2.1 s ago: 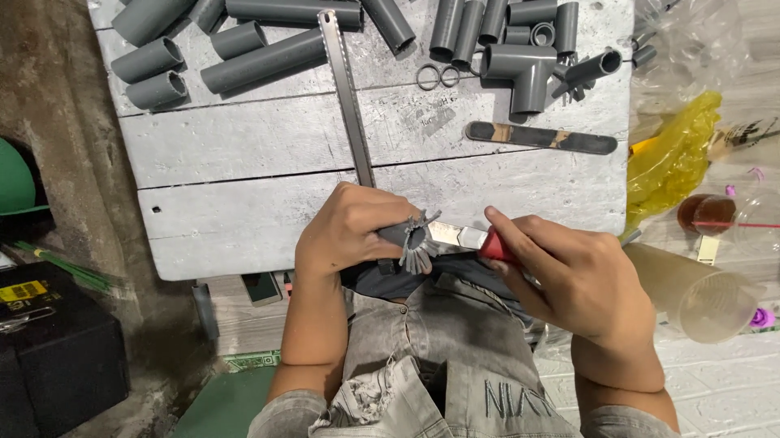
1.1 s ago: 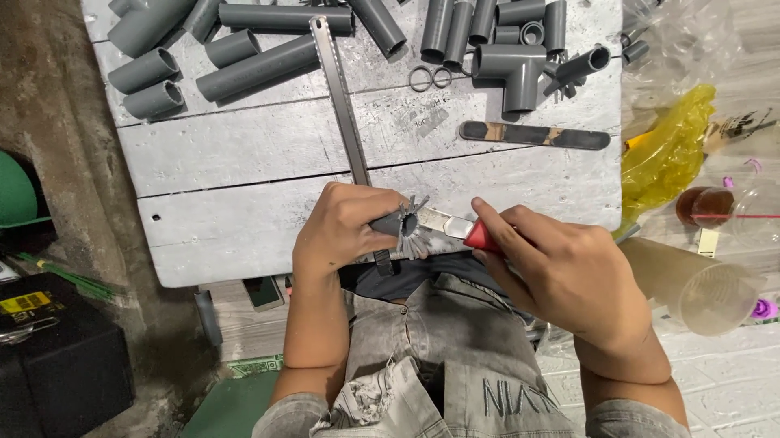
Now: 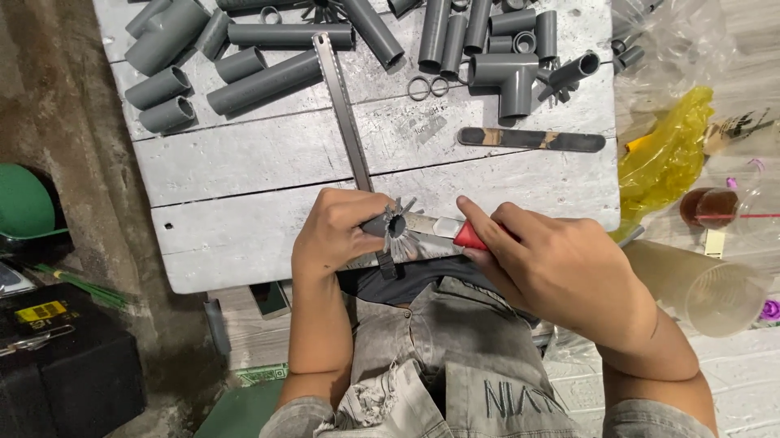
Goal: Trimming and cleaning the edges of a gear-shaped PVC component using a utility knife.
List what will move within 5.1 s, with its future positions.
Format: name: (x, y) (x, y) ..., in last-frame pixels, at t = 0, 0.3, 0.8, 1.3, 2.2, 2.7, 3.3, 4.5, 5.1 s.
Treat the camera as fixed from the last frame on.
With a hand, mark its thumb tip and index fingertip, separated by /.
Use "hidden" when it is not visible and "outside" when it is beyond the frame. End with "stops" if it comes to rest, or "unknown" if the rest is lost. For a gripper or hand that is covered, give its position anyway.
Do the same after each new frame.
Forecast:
gray gear-shaped PVC pipe piece: (390, 226) (394, 220) (396, 221) (399, 220) (400, 213) (393, 210) (383, 214) (373, 218) (371, 222)
red-handled utility knife: (469, 235) (472, 228) (480, 228) (471, 222) (477, 217) (541, 162) (479, 227) (479, 226) (476, 245)
left hand: (392, 246)/(388, 221) (410, 240)/(400, 214) (407, 243)/(394, 211) (417, 236)/(397, 222) (420, 228)/(398, 213) (399, 231)/(388, 199) (372, 233)/(390, 194) (414, 223)/(391, 207) (404, 209)/(387, 209)
right hand: (472, 254)/(462, 203) (477, 246)/(463, 194) (481, 242)/(475, 196) (478, 233)/(463, 191) (475, 224)/(476, 184) (531, 171)/(554, 125) (485, 242)/(480, 191) (478, 241)/(475, 188) (477, 263)/(470, 209)

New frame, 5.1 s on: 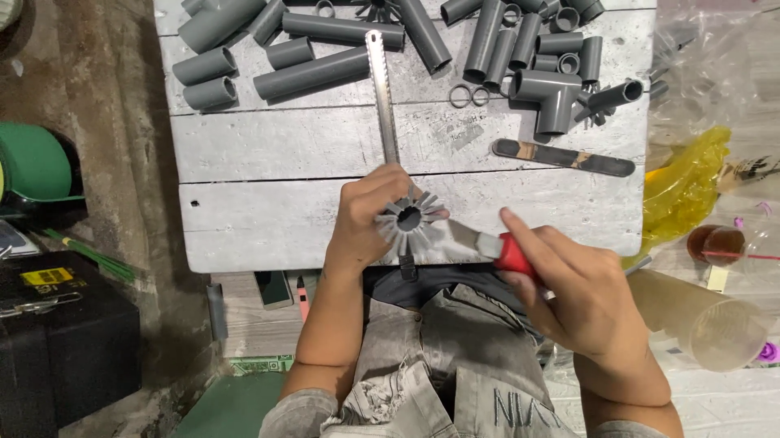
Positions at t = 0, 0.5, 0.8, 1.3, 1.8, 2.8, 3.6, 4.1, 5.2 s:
gray gear-shaped PVC pipe piece: (407, 219) (423, 208) (420, 207) (420, 206) (421, 198) (417, 199) (407, 190) (420, 202) (418, 195)
red-handled utility knife: (511, 252) (496, 238) (496, 243) (504, 240) (503, 233) (547, 184) (510, 215) (497, 236) (522, 214)
left hand: (441, 209)/(424, 208) (436, 189)/(415, 191) (428, 183)/(412, 195) (442, 188)/(413, 196) (430, 216)/(416, 181) (420, 182)/(416, 174) (415, 185)/(413, 168) (398, 192)/(423, 182) (397, 185)/(420, 176)
right hand: (509, 269)/(509, 216) (500, 254)/(495, 206) (495, 258)/(496, 211) (505, 259)/(501, 207) (503, 248)/(502, 198) (526, 195)/(556, 149) (505, 227)/(516, 182) (499, 253)/(494, 203) (510, 227)/(525, 181)

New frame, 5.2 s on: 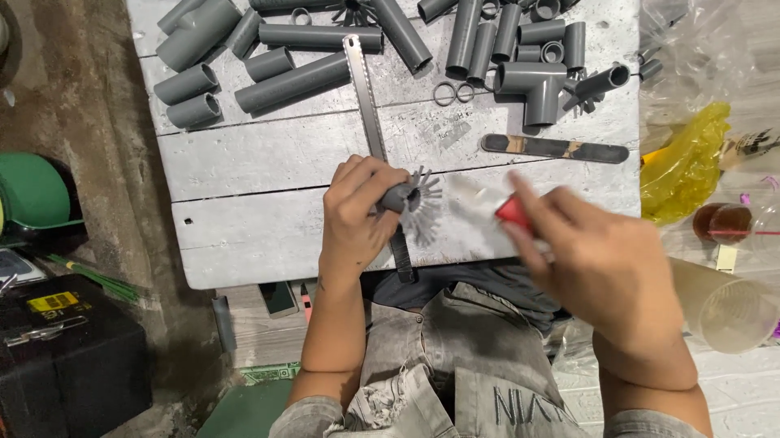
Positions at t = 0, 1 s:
gray gear-shaped PVC pipe piece: (406, 198) (389, 164)
red-handled utility knife: (511, 211) (482, 192)
left hand: (385, 189)/(405, 179) (400, 189)/(406, 156)
right hand: (500, 224)/(511, 178) (471, 207)/(471, 169)

